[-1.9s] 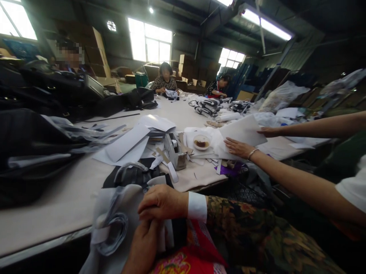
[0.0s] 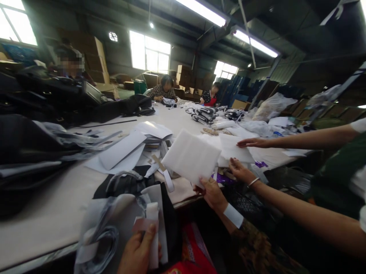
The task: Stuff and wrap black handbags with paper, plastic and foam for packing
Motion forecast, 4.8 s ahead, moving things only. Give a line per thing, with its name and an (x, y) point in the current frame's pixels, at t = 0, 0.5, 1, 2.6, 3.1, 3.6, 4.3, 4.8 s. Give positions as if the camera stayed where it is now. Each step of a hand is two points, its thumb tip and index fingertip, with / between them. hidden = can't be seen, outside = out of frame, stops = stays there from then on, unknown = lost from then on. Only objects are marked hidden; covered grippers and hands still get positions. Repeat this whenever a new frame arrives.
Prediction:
black handbag with foam-wrapped straps: (129, 222) (127, 222) (127, 222) hidden (130, 226) (122, 226) (122, 230) (123, 230)
white foam sheet: (192, 158) (181, 169) (183, 169) (218, 149) (215, 152) stops
right hand: (200, 177)/(199, 181) (196, 183)/(194, 181) (197, 183)/(196, 182) (203, 159)/(202, 161) (183, 187)/(180, 185) (143, 234)/(147, 230) (140, 243)/(148, 239) (154, 246)/(144, 240)

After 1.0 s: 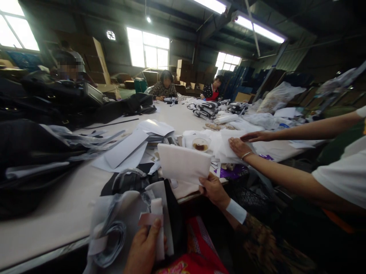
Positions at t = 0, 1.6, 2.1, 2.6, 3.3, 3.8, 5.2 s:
black handbag with foam-wrapped straps: (133, 217) hidden (136, 221) (128, 221) (128, 224) (129, 224) (131, 219)
white foam sheet: (184, 165) (220, 144) (217, 147) stops
right hand: (199, 178)/(199, 177) (205, 154)/(204, 157) (186, 183)/(183, 181) (148, 228)/(152, 224) (146, 236)/(154, 233) (159, 239)/(149, 233) (152, 227)/(165, 226)

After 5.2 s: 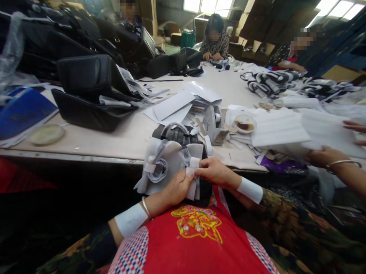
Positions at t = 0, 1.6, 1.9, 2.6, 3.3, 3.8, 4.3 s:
left hand: (194, 173)/(199, 177) (193, 167)/(193, 168) unknown
right hand: (191, 173)/(200, 176) (192, 167)/(200, 176) (192, 168)/(199, 176) (190, 170)/(199, 175) (191, 168)/(197, 173) (201, 154)/(203, 160) (224, 117)/(224, 121)

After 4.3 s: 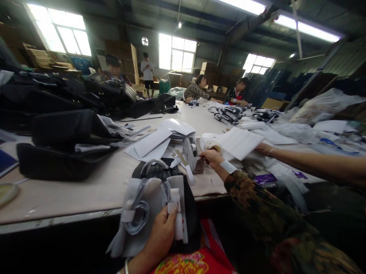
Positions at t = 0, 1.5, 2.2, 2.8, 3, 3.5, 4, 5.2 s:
black handbag with foam-wrapped straps: (154, 205) (154, 202) (156, 203) (158, 200) (158, 199) (159, 201) (159, 201) (156, 212)
left hand: (178, 206)/(181, 208) (177, 209)/(182, 208) (178, 209)/(181, 208) (177, 212)/(182, 214) (176, 213)/(182, 215) (180, 211)/(183, 207) (172, 216)/(172, 209) (136, 182)/(136, 178)
right hand: (199, 148)/(199, 151) (176, 206)/(183, 212) (181, 208)/(181, 210) (178, 208)/(181, 210) (177, 208)/(180, 212) (182, 205)/(178, 210) (175, 207)/(172, 204) (179, 189)/(174, 184)

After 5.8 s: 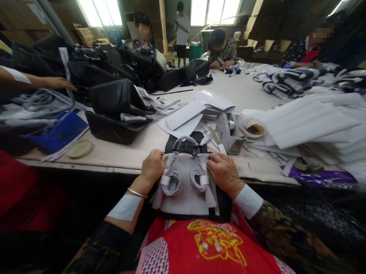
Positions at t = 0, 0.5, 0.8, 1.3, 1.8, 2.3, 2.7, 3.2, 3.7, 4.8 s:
black handbag with foam-wrapped straps: (188, 180) (191, 180) (192, 180) (185, 202) (146, 189) (184, 187) (195, 201) (198, 190) (199, 184) (203, 186)
left hand: (165, 155)/(163, 157) (159, 166)/(161, 159) (173, 208)/(178, 199) (187, 238)/(185, 212) (138, 212)/(127, 196) (159, 185)/(148, 162) unknown
right hand: (207, 165)/(206, 165) (220, 179)/(215, 173) (231, 199)/(225, 201) (235, 203)/(213, 210) (222, 247)/(184, 200) (206, 189)/(195, 167) outside/(170, 249) (215, 173)/(217, 171) (223, 165)/(222, 157) (212, 196)/(207, 189)

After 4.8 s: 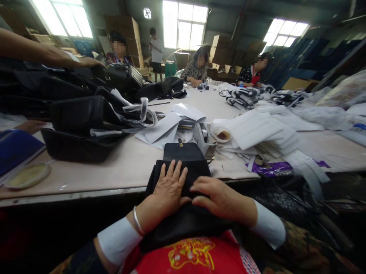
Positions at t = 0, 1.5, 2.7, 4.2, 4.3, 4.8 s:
black handbag with foam-wrapped straps: (183, 194) (177, 172) (183, 186) (183, 186) (183, 186) hidden
white paper sheet: (160, 128) (162, 123) (187, 137) (186, 149) (186, 144) (185, 150)
left hand: (190, 198)/(188, 170) (174, 134)/(173, 134) (193, 140)/(196, 143) (195, 137)/(192, 142) (198, 140)/(194, 143) (191, 146)/(191, 145)
right hand: (192, 202)/(187, 196) (182, 191)/(181, 168) (194, 141)/(192, 138) (196, 142)/(192, 140) (194, 143)/(192, 141) (190, 139)/(188, 139)

